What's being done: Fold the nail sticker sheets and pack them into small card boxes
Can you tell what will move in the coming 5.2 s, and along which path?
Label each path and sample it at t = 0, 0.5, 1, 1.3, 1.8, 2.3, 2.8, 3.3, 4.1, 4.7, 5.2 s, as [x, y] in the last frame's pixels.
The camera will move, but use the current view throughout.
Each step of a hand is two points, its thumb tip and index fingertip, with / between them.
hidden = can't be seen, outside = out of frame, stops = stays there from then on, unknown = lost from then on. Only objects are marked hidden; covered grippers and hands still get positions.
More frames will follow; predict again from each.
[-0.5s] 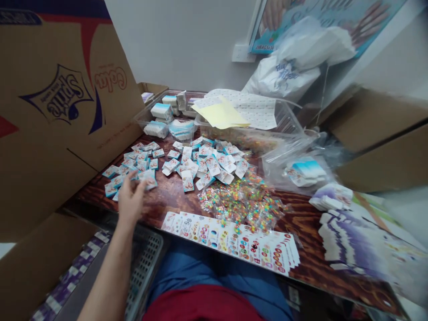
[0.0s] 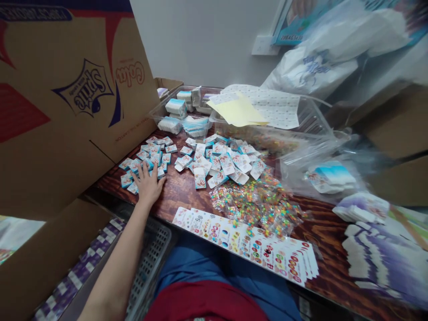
nail sticker sheet: hidden hidden [226, 233] [227, 233] [231, 227] [247, 243] [242, 271] [237, 245] [213, 227] [214, 219] [223, 230]
small packet of colorful beads: hidden hidden hidden hidden hidden hidden hidden hidden hidden [248, 208] [227, 226]
left hand: [164, 176]/[156, 163] [170, 183]/[168, 173] [215, 236]/[217, 216] [215, 234]/[217, 221] [220, 212]/[223, 210] [233, 249]/[257, 238] [244, 245]/[243, 257] [231, 233]/[234, 241] [217, 224]/[219, 231] [222, 219]/[218, 226] [229, 227]/[227, 236]

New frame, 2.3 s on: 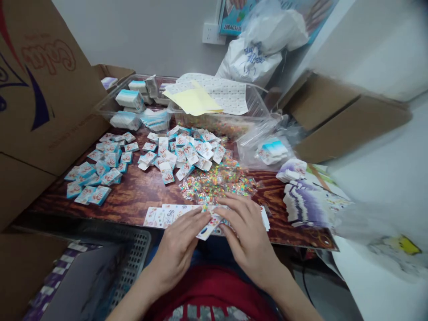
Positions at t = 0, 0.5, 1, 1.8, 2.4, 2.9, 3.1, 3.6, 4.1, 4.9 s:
nail sticker sheet: [208, 226] [210, 252] [205, 230] [182, 221] [182, 212] [191, 220] [198, 221] [209, 223] [206, 212] [205, 212]
small packet of colorful beads: hidden hidden hidden hidden [211, 194] [194, 215] [199, 219] [210, 229] [210, 215] [206, 217]
small blue and white card box: [167, 173] [167, 173] [167, 173] [167, 173] [167, 173] [167, 173] [167, 173] [164, 175] [182, 192] [198, 215]
left hand: [197, 236]/[214, 220] [208, 228]/[210, 239] [198, 221]/[203, 227] [184, 217]/[188, 223] [188, 210]/[187, 218] [196, 216]/[196, 225] [202, 225]/[202, 232] [173, 185]/[169, 183] [176, 200]/[177, 186] [185, 223]/[196, 206]
right hand: [225, 222]/[212, 221] [208, 225]/[211, 229] [211, 231]/[209, 231] [190, 206]/[189, 211] [206, 187]/[206, 188] [197, 214]/[193, 211] [200, 220]/[195, 219] [205, 221]/[207, 219] [207, 206]/[212, 207] [203, 209]/[207, 210]

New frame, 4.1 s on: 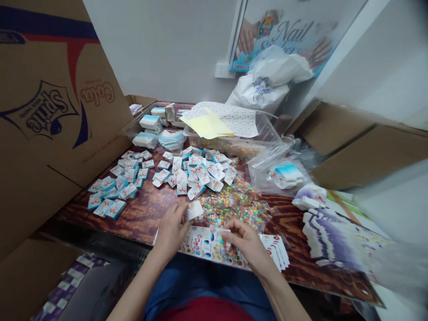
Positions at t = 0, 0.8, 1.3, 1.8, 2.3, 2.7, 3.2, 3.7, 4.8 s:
small packet of colorful beads: [224, 239] [219, 241] [216, 242] [217, 233] [217, 237] [219, 233] [218, 233] [216, 228] hidden
small blue and white card box: [194, 210] [209, 237] [209, 238] [211, 240] [211, 243] [211, 240] [211, 240] [211, 235] [210, 233]
left hand: [189, 218]/[190, 204] [197, 245]/[209, 227] [197, 246]/[208, 228] [206, 248]/[211, 230] [207, 252]/[212, 234] [208, 248]/[211, 230] [207, 247]/[211, 229] [208, 244]/[209, 227] [203, 241]/[208, 224]
right hand: [221, 229]/[226, 231] [216, 231]/[220, 233] [217, 236]/[222, 240] [220, 231]/[218, 225] [223, 239]/[217, 237] [223, 234]/[221, 230] [222, 237]/[215, 227] [221, 229]/[220, 234] [219, 230]/[219, 233]

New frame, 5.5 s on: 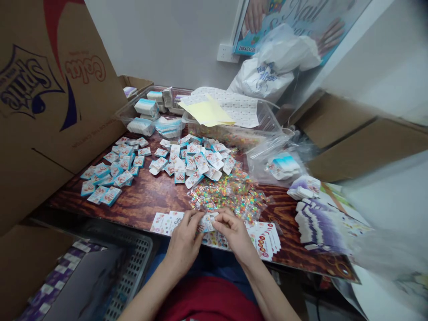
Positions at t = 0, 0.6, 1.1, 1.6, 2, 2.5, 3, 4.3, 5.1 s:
small blue and white card box: [209, 222] [207, 218] [208, 219] [208, 216] [212, 221] [212, 231] [219, 234] [110, 175] hidden
left hand: [197, 231]/[206, 213] [198, 227]/[203, 211] [197, 227]/[204, 211] [205, 220]/[203, 212] [209, 226]/[210, 212] [211, 230]/[205, 214] [215, 235]/[213, 215] [118, 167]/[98, 151] [197, 237]/[202, 222]
right hand: [212, 220]/[214, 227] [210, 217]/[214, 221] [214, 217]/[214, 223] [212, 210]/[208, 210] [216, 214]/[217, 212] [215, 220]/[210, 221] [220, 219]/[224, 223] [216, 231]/[213, 229] [222, 235]/[219, 232]

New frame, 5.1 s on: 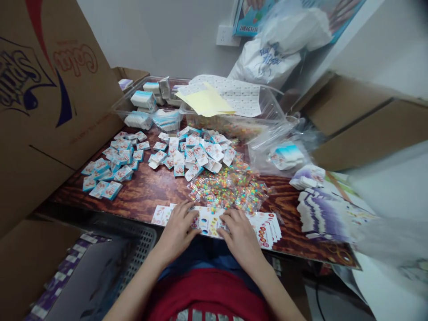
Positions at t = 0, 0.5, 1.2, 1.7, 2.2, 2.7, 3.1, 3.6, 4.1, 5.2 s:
nail sticker sheet: [209, 222] [208, 222] [220, 221] [220, 224] [220, 225] [213, 254] [209, 222] [211, 231] [194, 217] [211, 226]
left hand: [197, 228]/[201, 214] [196, 225]/[202, 216] [203, 231]/[217, 219] [219, 242]/[219, 212] [202, 224]/[217, 222] [212, 228]/[210, 243] [204, 214]/[204, 217] [209, 217]/[211, 224] [204, 212]/[203, 219] [212, 232]/[211, 236]
right hand: [222, 226]/[219, 223] [218, 222]/[219, 225] [221, 224]/[213, 214] [224, 208]/[219, 204] [235, 218]/[233, 227] [211, 225]/[211, 222] [215, 226]/[215, 228] [208, 232]/[208, 236] [243, 213]/[243, 218] [215, 224]/[219, 232]

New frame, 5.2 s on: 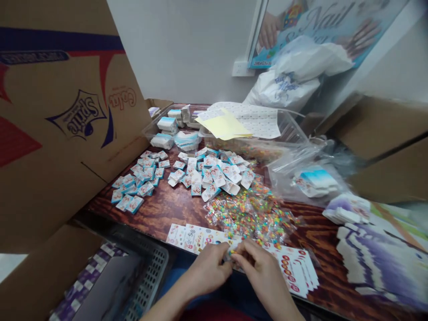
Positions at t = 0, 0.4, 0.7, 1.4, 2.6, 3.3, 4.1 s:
nail sticker sheet: [230, 254] [230, 259] [227, 262] [223, 256] [229, 233] hidden hidden
small packet of colorful beads: [231, 253] [231, 258] [232, 260] [228, 252] [230, 231] hidden hidden
small blue and white card box: [178, 176] [178, 176] [178, 176] [175, 187] [214, 234] [226, 245] [235, 235]
small blue and white card box: [173, 180] [173, 180] [173, 180] [163, 181] stops
left hand: [231, 262]/[230, 265] [231, 272]/[232, 274] [188, 193]/[191, 188] [176, 190]/[179, 187] [213, 229]/[211, 220] [224, 242]/[226, 235] [234, 241]/[230, 220]
right hand: [234, 252]/[239, 262] [232, 260]/[236, 261] [233, 260]/[239, 265] [229, 256]/[234, 260] [226, 233]/[235, 237] [234, 238]/[236, 245] [245, 234]/[248, 230]

